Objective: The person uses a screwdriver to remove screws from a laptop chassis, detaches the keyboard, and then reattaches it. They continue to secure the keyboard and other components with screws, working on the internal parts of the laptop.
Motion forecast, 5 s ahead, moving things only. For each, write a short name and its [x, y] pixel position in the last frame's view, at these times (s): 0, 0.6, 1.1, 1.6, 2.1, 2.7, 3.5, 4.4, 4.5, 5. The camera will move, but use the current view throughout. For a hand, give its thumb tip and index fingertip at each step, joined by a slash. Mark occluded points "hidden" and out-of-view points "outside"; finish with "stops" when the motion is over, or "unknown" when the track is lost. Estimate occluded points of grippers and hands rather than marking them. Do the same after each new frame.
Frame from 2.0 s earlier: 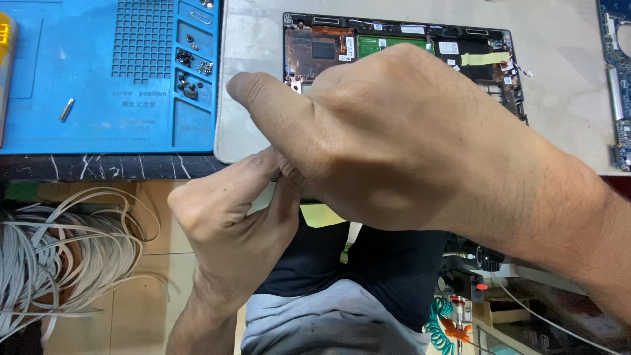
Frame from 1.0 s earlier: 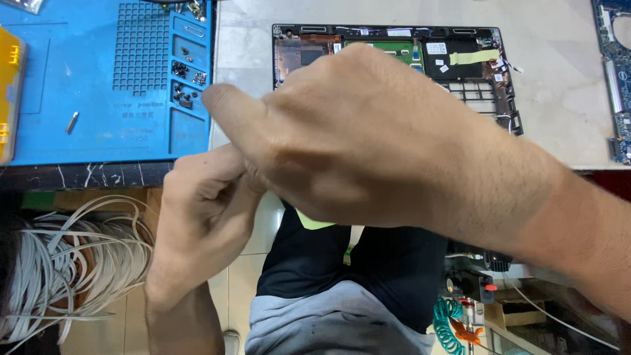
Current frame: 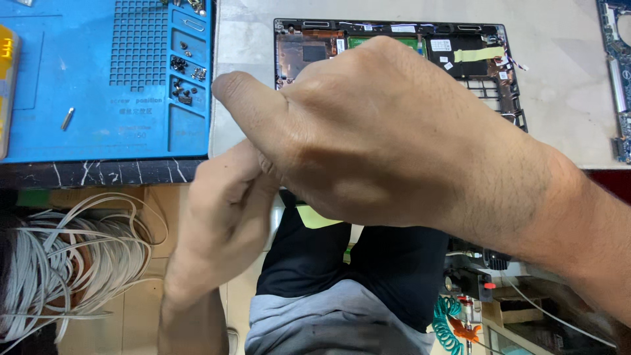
left hand: [280, 162]/[271, 191] [281, 151]/[265, 172] [271, 156]/[262, 171] [272, 155]/[267, 158] [285, 153]/[290, 154] [296, 153]/[295, 149] [299, 162]/[294, 150] [291, 166]/[278, 138] [278, 171]/[292, 156] [289, 175]/[293, 176]
right hand: [301, 108]/[276, 109] [299, 111]/[283, 117] [282, 115]/[285, 130] [286, 109]/[282, 118] [285, 114]/[282, 101] [275, 120]/[261, 88] [291, 138]/[272, 107] [264, 144]/[270, 116] [266, 154]/[269, 124] [288, 145]/[279, 128]

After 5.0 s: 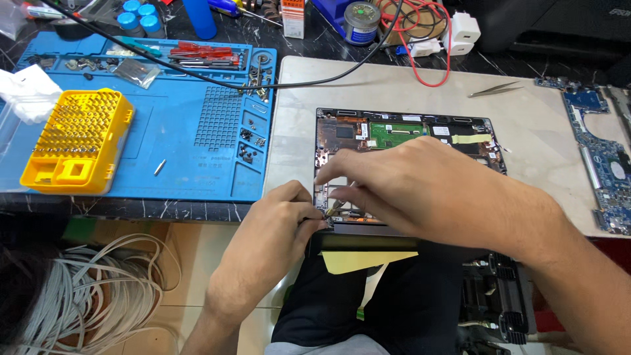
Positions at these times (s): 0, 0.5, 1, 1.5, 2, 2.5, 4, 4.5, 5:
silver precision screwdriver: [341, 201] [359, 188] [390, 150] [388, 147] [383, 150] [367, 153] [397, 185] [381, 190] [370, 197]
small metal screwdriver bit: hidden hidden [297, 180] [300, 174] [296, 178] [283, 182] [341, 216] [342, 218] [338, 223]
left hand: [324, 221]/[326, 223] [322, 214]/[318, 218] [284, 206]/[290, 207] [296, 221]/[291, 212] [288, 225]/[282, 214] [239, 190]/[220, 183] [349, 240]/[336, 204] [351, 241]/[332, 219] [350, 242]/[331, 222]
right hand: [339, 195]/[330, 184] [366, 184]/[355, 173] [411, 138]/[410, 128] [407, 136]/[407, 130] [404, 140]/[404, 132] [382, 143]/[384, 136] [384, 192]/[389, 169] [372, 194]/[377, 177] [364, 199]/[368, 183]

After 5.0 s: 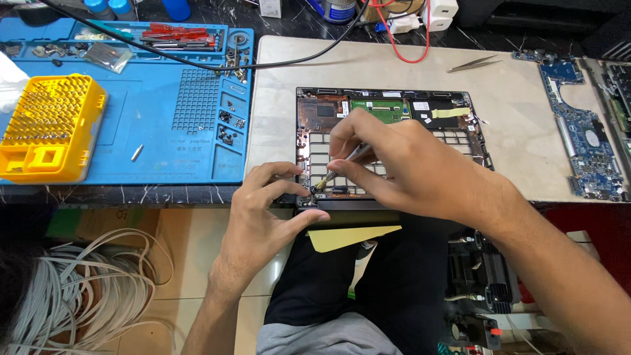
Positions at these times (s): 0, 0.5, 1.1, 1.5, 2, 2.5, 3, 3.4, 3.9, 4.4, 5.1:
silver precision screwdriver: [341, 166] [326, 173] [308, 181] hidden hidden hidden hidden hidden [317, 181] hidden hidden
left hand: [328, 216]/[309, 198] [328, 217]/[303, 193] [315, 202]/[310, 170] [312, 176]/[318, 179] [313, 176]/[311, 188] [313, 171]/[312, 178] [309, 172]/[312, 168] [320, 215]/[304, 173] [322, 218]/[309, 185] [315, 179]/[299, 200] [304, 177]/[311, 198]
right hand: [336, 169]/[338, 152] [301, 162]/[286, 145] [295, 153]/[279, 142] [298, 162]/[283, 132] [312, 165]/[275, 126] [310, 159]/[279, 126] [328, 164]/[287, 134] [311, 161]/[288, 143] [297, 162]/[328, 152] [310, 162]/[302, 148] [320, 164]/[287, 141]

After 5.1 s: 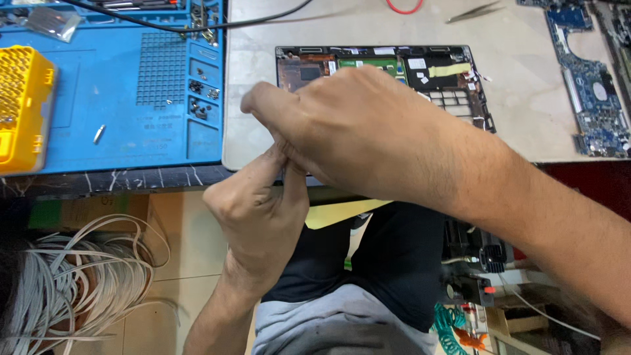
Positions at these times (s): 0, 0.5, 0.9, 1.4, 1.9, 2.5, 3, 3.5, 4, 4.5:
silver precision screwdriver: hidden hidden hidden hidden [265, 108] [270, 105] [233, 112] [217, 99] [165, 65] [100, 37]
small metal screwdriver bit: hidden hidden hidden hidden [189, 138] [79, 160] [139, 138] stops
left hand: [288, 150]/[297, 173] [283, 147]/[267, 180] [282, 151]/[287, 134] [300, 154]/[295, 129] [188, 138]/[187, 131] [53, 146]/[72, 148] [104, 124]/[94, 115] outside outside outside
right hand: [305, 134]/[265, 109] [301, 125]/[281, 116] [302, 125]/[271, 108] [297, 143]/[278, 103] [275, 108]/[279, 105] [283, 101]/[282, 116] [247, 108]/[249, 118] [230, 91]/[231, 106] [173, 62]/[179, 73] [111, 39]/[121, 47]

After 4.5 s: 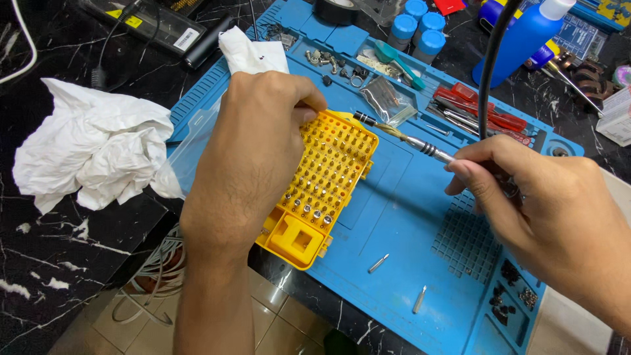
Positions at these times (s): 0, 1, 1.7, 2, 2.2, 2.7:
silver precision screwdriver: [444, 158] [462, 158] [494, 174] [508, 196] [517, 207] [510, 215]
left hand: [299, 107]/[324, 109] [348, 134]/[364, 138] [343, 132]/[348, 141] [341, 131]/[347, 136] [330, 123]/[338, 136] [346, 131]/[350, 134]
right hand: [460, 170]/[456, 178] [477, 172]/[479, 179] [511, 193]/[512, 198] [529, 216]/[526, 219] [537, 227]/[534, 227] [529, 231]/[524, 229]

